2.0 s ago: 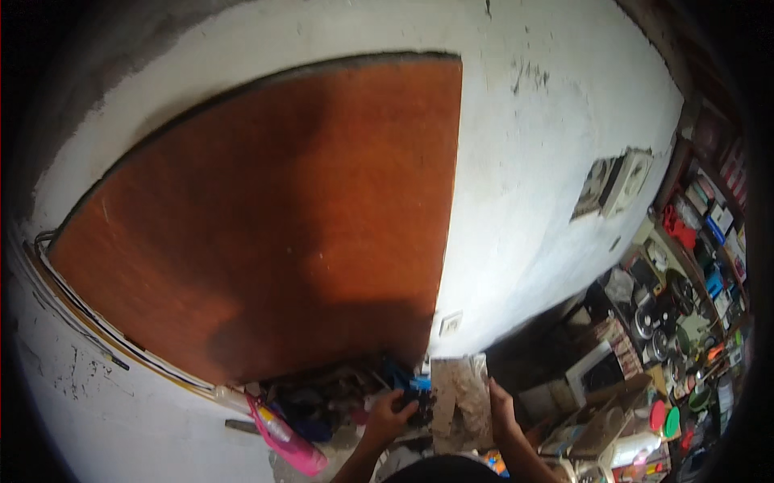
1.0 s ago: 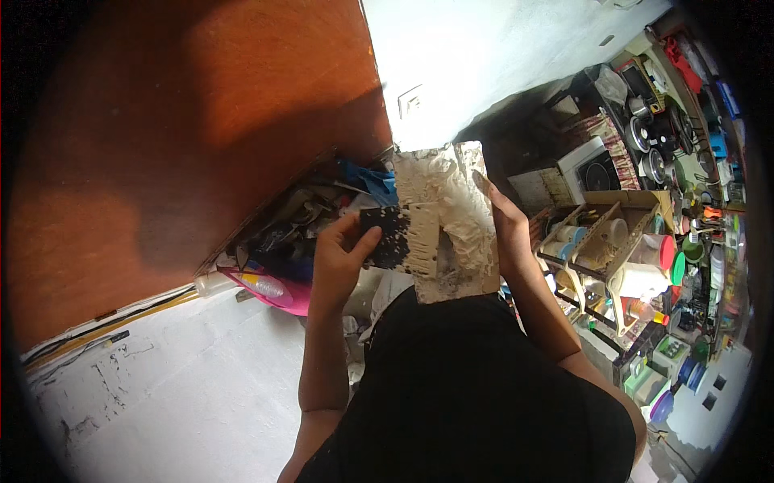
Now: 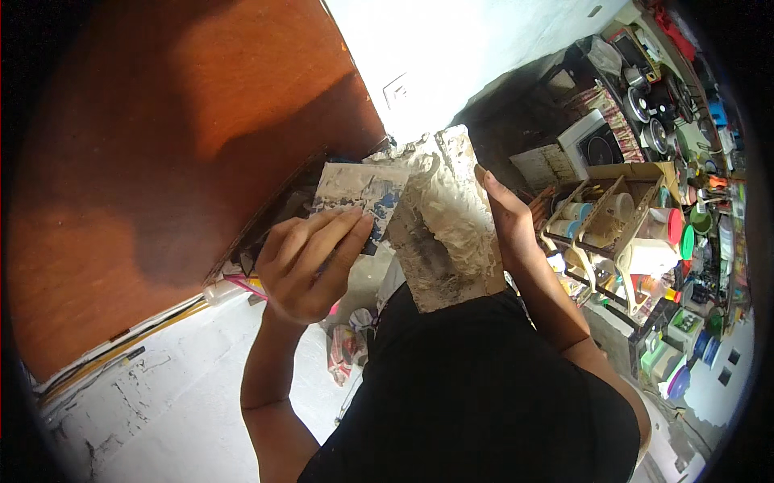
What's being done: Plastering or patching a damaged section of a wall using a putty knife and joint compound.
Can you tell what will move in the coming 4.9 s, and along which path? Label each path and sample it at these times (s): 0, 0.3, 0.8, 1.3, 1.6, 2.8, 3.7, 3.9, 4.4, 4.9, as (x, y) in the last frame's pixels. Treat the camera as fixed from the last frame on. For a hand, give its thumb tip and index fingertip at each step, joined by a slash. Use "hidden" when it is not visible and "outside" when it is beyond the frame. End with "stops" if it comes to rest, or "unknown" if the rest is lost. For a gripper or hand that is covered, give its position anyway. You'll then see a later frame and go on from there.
dark blue putty scraper: (357, 208) (376, 208) (438, 189) (431, 178) (400, 178) (388, 156) (359, 145) (215, 117) hidden hidden
rectangular trowel with joint compound: (443, 216) (441, 211) (438, 212) (445, 207) (445, 201) (445, 199) (438, 193) (447, 197) stops
left hand: (356, 236)/(368, 218) (376, 250)/(397, 226) (439, 221)/(464, 196) (423, 217)/(448, 189) (403, 215)/(422, 188) (393, 211)/(407, 182) (377, 208)/(371, 170) (228, 198)/(213, 173) unknown

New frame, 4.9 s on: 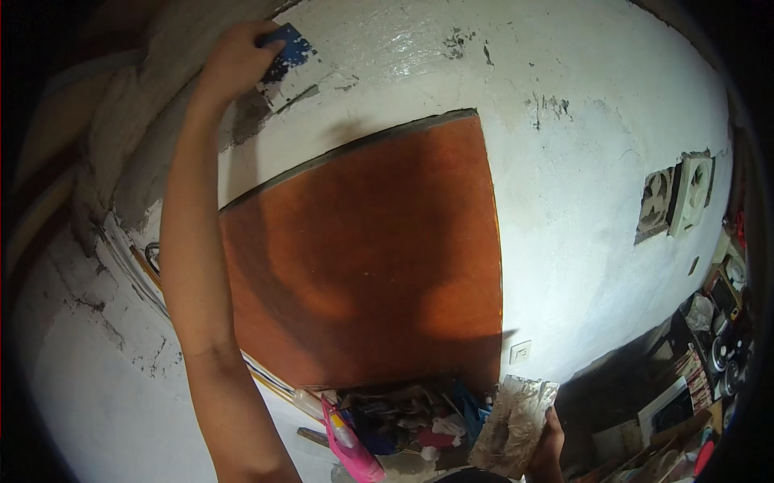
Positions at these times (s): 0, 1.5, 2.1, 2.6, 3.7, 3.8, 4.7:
dark blue putty scraper: (290, 60) (272, 61) (295, 41) (299, 48) (319, 61) (287, 46) (323, 68)
left hand: (277, 41)/(273, 27) (269, 40)/(264, 28) (291, 33)/(287, 16) (286, 26)/(283, 14) (307, 41)/(305, 26) (282, 36)/(281, 24) (298, 43)/(298, 26)

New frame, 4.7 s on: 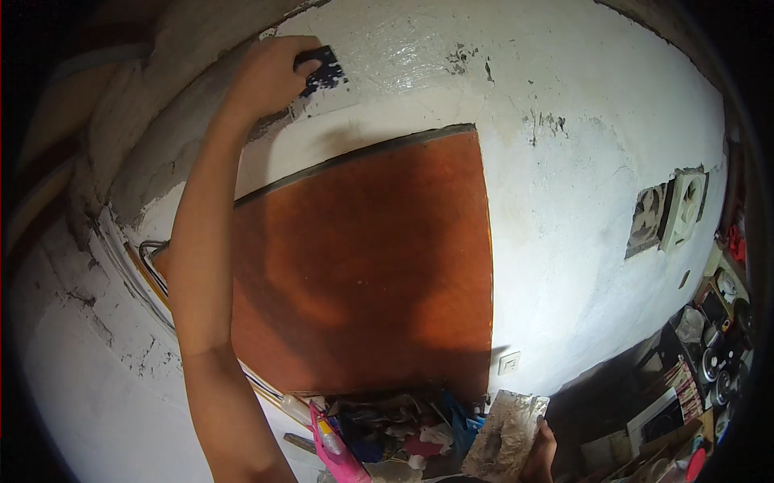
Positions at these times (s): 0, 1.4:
dark blue putty scraper: (324, 77) (335, 61)
left hand: (301, 51)/(302, 35) (316, 36)/(319, 19)

